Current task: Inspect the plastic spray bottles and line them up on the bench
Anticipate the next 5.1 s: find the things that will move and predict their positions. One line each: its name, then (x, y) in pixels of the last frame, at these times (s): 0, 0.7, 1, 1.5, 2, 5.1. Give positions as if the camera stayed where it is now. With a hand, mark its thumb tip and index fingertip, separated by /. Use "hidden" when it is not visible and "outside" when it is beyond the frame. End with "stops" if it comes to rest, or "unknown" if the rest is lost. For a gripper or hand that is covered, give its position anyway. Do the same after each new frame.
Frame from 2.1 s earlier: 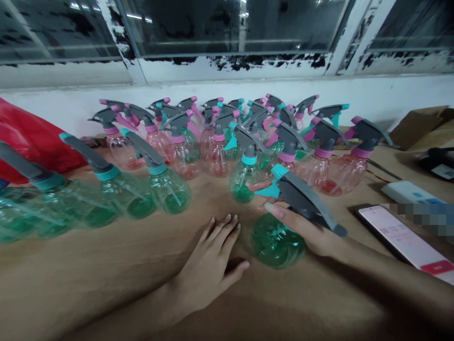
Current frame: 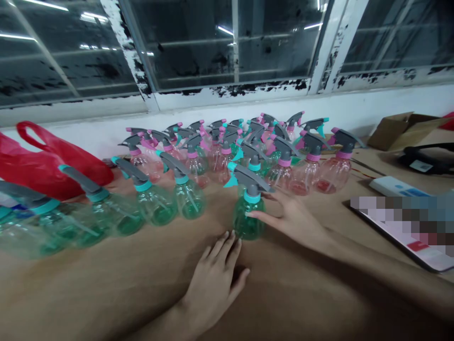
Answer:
green spray bottle with teal trigger: (250, 208) (220, 187) (220, 183) stops
green spray bottle with teal trigger: (254, 170) (254, 170) (254, 170) (252, 176) (254, 183) hidden
left hand: (245, 268)/(240, 242) (234, 268)/(235, 244) (236, 262)/(237, 238) (252, 242)/(251, 223) (255, 233)/(258, 227) (279, 257)/(268, 224)
right hand: (252, 213)/(254, 195) (217, 186)/(222, 172) (229, 192)/(231, 174) (255, 177)/(261, 164) (245, 189)/(257, 173) unknown

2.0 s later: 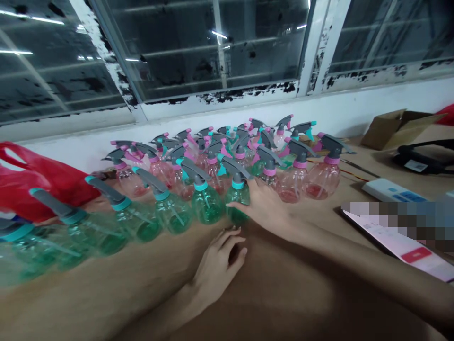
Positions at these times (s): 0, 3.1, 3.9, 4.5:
green spray bottle with teal trigger: (238, 197) hidden (286, 240) (285, 240)
left hand: (241, 250)/(244, 243) (267, 275)/(256, 239) unknown

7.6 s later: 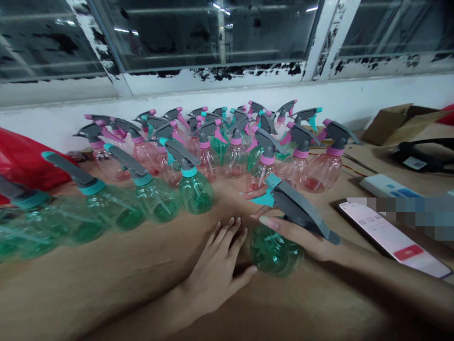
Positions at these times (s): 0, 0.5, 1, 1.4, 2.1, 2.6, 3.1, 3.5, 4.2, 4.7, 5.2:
right hand: (264, 222)/(251, 223) (266, 224)/(257, 228) (266, 225)/(255, 228) (265, 225)/(252, 226) (265, 224)/(252, 224) (263, 217)/(266, 221) (264, 221)/(250, 201) (264, 223)/(251, 202) (265, 222)/(252, 202) (266, 221)/(251, 203) (268, 219)/(265, 218)

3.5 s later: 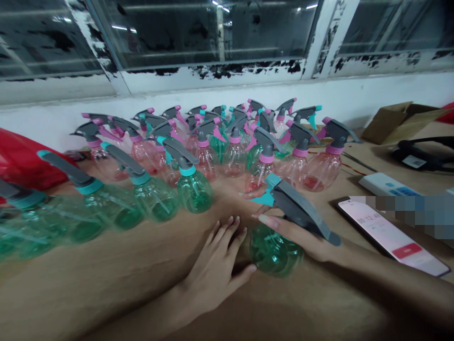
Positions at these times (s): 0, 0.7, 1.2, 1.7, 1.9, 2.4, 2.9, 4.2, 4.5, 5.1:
green spray bottle with teal trigger: (279, 237) (279, 237) (279, 237) (283, 240) (282, 238) (283, 240) (286, 238) (228, 179) stops
left hand: (252, 267)/(248, 231) (252, 268)/(248, 231) (252, 268)/(247, 231) (252, 267)/(247, 231) (252, 267)/(247, 232) (253, 268)/(246, 232) (252, 266)/(245, 231) (228, 271)/(228, 242) (230, 263)/(232, 236) (251, 237)/(257, 219)
right hand: (262, 222)/(250, 201) (263, 221)/(251, 201) (264, 221)/(250, 202) (266, 218)/(264, 217) (264, 223)/(255, 218) (264, 227)/(262, 219) (273, 259)/(269, 203) (224, 188)/(236, 158) (266, 183)/(266, 169) (258, 173)/(266, 163)

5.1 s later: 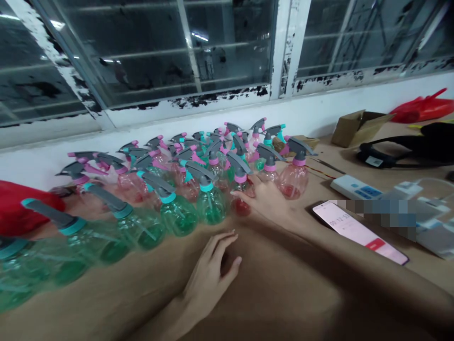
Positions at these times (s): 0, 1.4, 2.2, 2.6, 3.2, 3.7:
pink spray bottle with pink trigger: (242, 191) (267, 245) (252, 229) (246, 230) stops
left hand: (234, 256)/(238, 238) (261, 274)/(251, 235) (235, 282)/(237, 249) (236, 282)/(239, 250) stops
right hand: (235, 193)/(244, 181) (253, 223)/(250, 228) (252, 219)/(251, 221) (241, 219)/(235, 214) (241, 217)/(237, 208) (241, 216)/(233, 208)

